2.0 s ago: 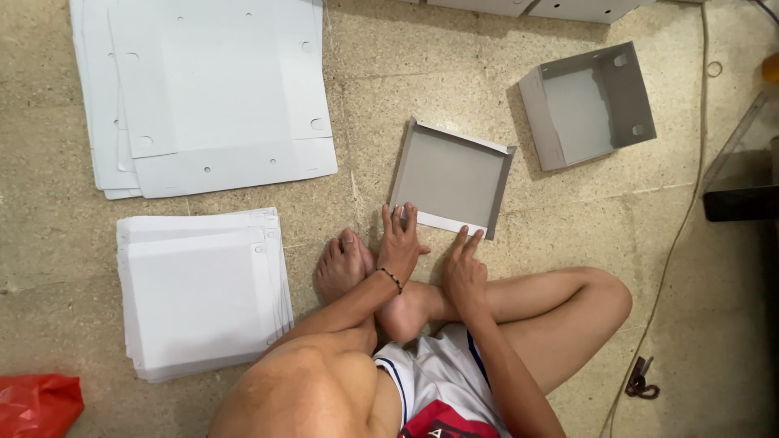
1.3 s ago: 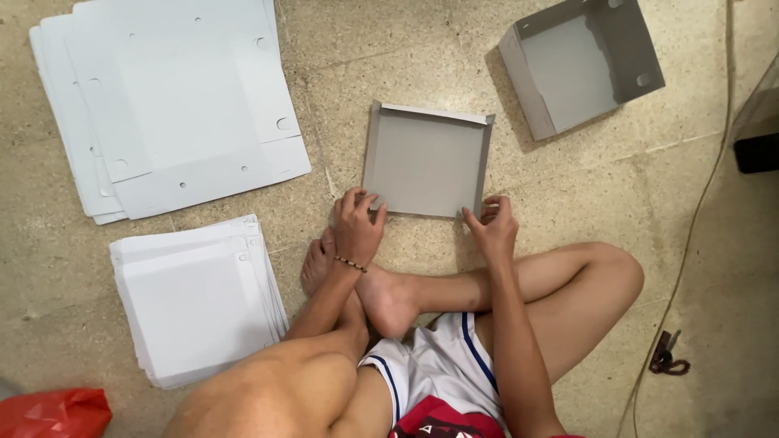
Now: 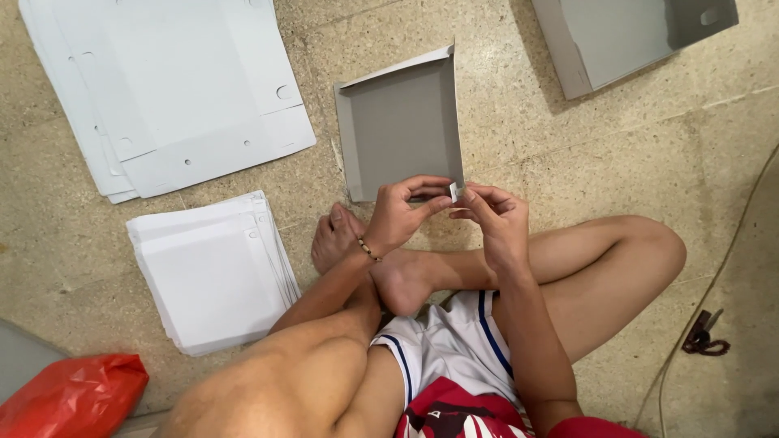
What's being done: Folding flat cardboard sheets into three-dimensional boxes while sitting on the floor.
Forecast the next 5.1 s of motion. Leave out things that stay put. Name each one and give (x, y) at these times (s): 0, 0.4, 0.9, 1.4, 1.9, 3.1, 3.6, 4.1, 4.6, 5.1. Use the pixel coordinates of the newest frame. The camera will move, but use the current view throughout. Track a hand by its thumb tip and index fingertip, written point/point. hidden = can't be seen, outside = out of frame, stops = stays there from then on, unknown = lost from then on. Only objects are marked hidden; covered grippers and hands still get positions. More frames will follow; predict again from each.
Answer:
shallow white cardboard box lid: (400, 130) (394, 130) (391, 130) (378, 133) (370, 133) (399, 184) (407, 193) (396, 176) stops
left hand: (451, 200)/(452, 181) (448, 200)/(450, 182) (447, 202)/(448, 185) (441, 199)/(435, 178) (428, 182)/(416, 164) (452, 176)/(445, 140) (443, 155)/(450, 145) (443, 174)/(438, 161) (445, 178)/(444, 169) (445, 182)/(442, 171)
right hand: (467, 192)/(463, 192) (462, 192)/(458, 191) (451, 197)/(451, 195) (441, 202)/(439, 190) (419, 229)/(455, 179) (464, 172)/(467, 151) (471, 171)/(476, 164) (467, 172)/(471, 165) (456, 176)/(458, 168) (454, 177)/(456, 167)

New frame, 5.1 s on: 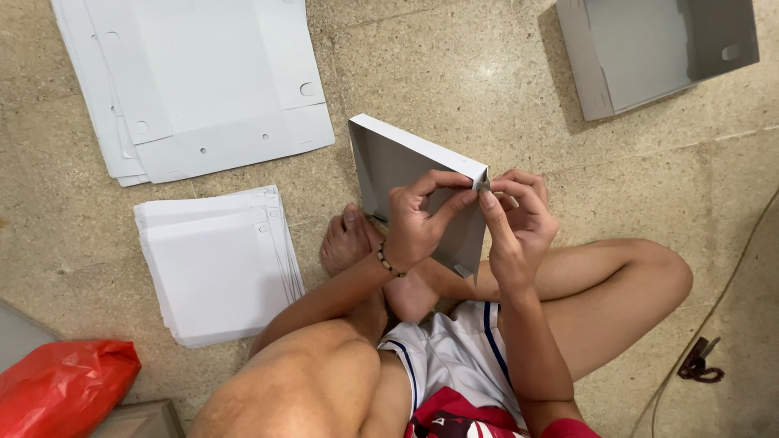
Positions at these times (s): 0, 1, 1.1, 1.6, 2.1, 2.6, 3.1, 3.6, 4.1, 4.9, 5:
shallow white cardboard box lid: (420, 180) (406, 153) (417, 143) (466, 152) (459, 137) (459, 133) (460, 132) (464, 137) (460, 135) stops
left hand: (475, 195)/(473, 184) (464, 194)/(461, 161) (483, 212)/(480, 165) (403, 195)/(399, 168) (395, 186)/(391, 174) (396, 181)/(392, 167) (396, 181)/(397, 174) (395, 177)/(395, 177) (382, 174)/(385, 174) (392, 176)/(389, 179) (392, 176)/(388, 180)
right hand: (483, 191)/(486, 181) (437, 209)/(460, 169) (449, 204)/(487, 165) (515, 160)/(538, 136) (483, 204)/(498, 193) (490, 198)/(511, 187) (479, 206)/(486, 195) (487, 204)/(494, 203) (498, 193)/(505, 194) (507, 190)/(512, 193) (508, 190)/(512, 193)

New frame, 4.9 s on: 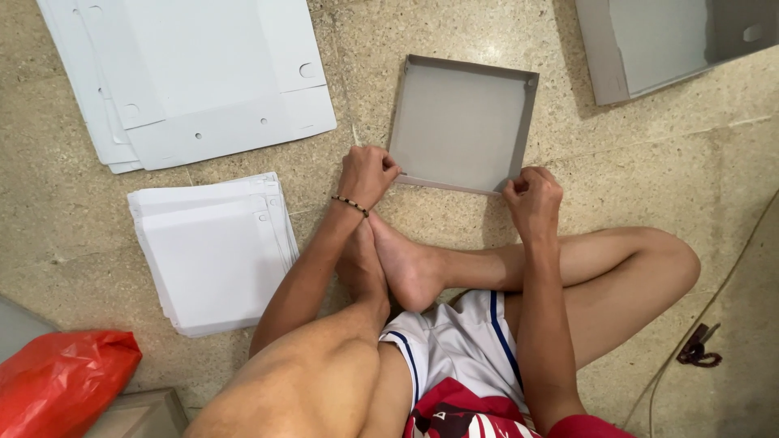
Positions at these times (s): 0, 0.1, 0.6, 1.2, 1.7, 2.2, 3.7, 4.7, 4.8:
shallow white cardboard box lid: (463, 125) (461, 127) (451, 136) (464, 121) (457, 118) (437, 111) (402, 131) (395, 164) (401, 173)
left hand: (394, 169)/(392, 172) (394, 169)/(390, 173) (400, 187)/(392, 187) (394, 164)/(387, 151) (381, 162)/(383, 144) (475, 197)/(479, 180) (466, 219)/(459, 201) (401, 161)/(401, 151) (345, 134)/(358, 131)
right hand: (513, 184)/(518, 187) (514, 184)/(518, 187) (515, 183)/(519, 189) (512, 184)/(516, 190) (510, 179)/(509, 183) (488, 188)/(489, 191) (470, 211)/(473, 212) (431, 250)/(477, 174) (440, 248)/(465, 175)

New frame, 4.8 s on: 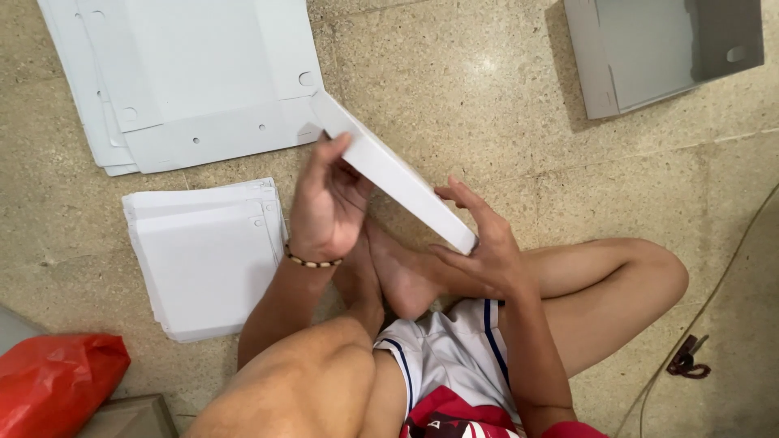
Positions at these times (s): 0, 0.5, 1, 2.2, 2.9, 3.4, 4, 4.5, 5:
shallow white cardboard box lid: (392, 174) (411, 183) (416, 184) (410, 174) (400, 154) (441, 145) (326, 158) (306, 188) (462, 222)
deep cardboard box base with gray interior: (662, 49) (662, 49) (662, 49) (662, 49) (662, 49) (662, 49) (621, 58) (460, 135) (460, 205)
left hand: (336, 134)/(349, 130) (341, 165)/(361, 188) (478, 191)/(485, 181) (461, 214)/(459, 206) (461, 204)/(448, 195) (446, 216)/(438, 208) (235, 177)/(236, 175) (164, 189)/(166, 171) (376, 153)/(381, 151)
right hand: (430, 249)/(456, 177) (490, 206)/(509, 186) (491, 224)/(502, 206) (470, 213)/(475, 207) (426, 229)/(451, 199) (467, 229)/(517, 178) (530, 122)/(544, 121) (393, 214)/(396, 175) (534, 237)/(530, 217)

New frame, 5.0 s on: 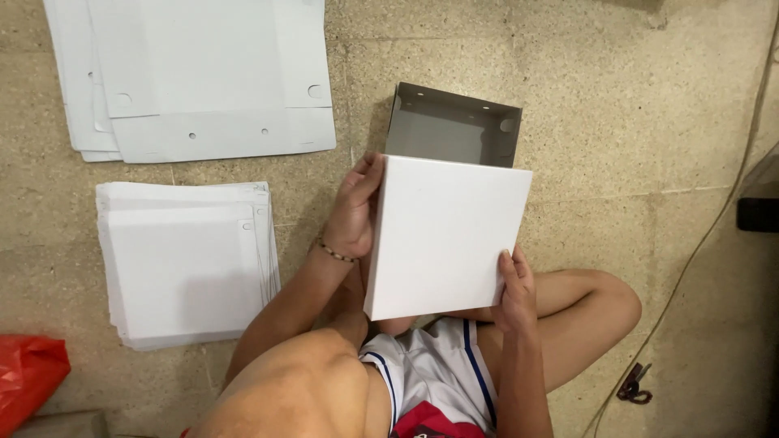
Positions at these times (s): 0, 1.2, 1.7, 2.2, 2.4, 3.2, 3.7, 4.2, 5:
shallow white cardboard box lid: (448, 237) (467, 144) (464, 155) (463, 155) (463, 154) (461, 152) (461, 148) (454, 141) outside
deep cardboard box base with gray interior: (454, 128) (454, 128) (454, 128) hidden hidden hidden hidden hidden outside
left hand: (377, 162)/(382, 161) (410, 158)/(397, 133) (406, 161)/(390, 136) (392, 195)/(380, 194) (391, 194)/(383, 189) (395, 192)/(389, 175) (404, 201)/(388, 174) (416, 220)/(389, 174) (411, 208)/(409, 183)
right hand: (510, 256)/(505, 238) (527, 160)/(537, 162) (514, 181)/(523, 185) (507, 220)/(506, 225) (509, 221)/(507, 224) (504, 216)/(494, 217) (512, 219)/(508, 207) (461, 207)/(465, 194) outside

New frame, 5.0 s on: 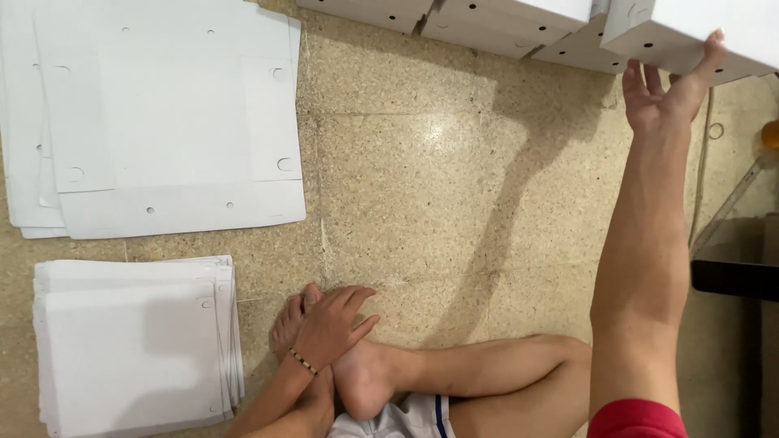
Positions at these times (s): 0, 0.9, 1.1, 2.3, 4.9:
shallow white cardboard box lid: (718, 22) outside outside stops
deep cardboard box base with gray interior: (688, 46) (683, 8) outside stops
large flat white cardboard sheet with holes: (170, 116) (170, 116) (170, 116) (172, 101) (501, 266)
left hand: (374, 317)/(371, 290) (371, 306)/(370, 284) (371, 305)/(371, 285) (113, 188)/(50, 186) unknown
right hand: (717, 40)/(689, 49) outside/(700, 17) (732, 53)/(680, 55) (289, 185)/(304, 186) (644, 352)/(650, 342)

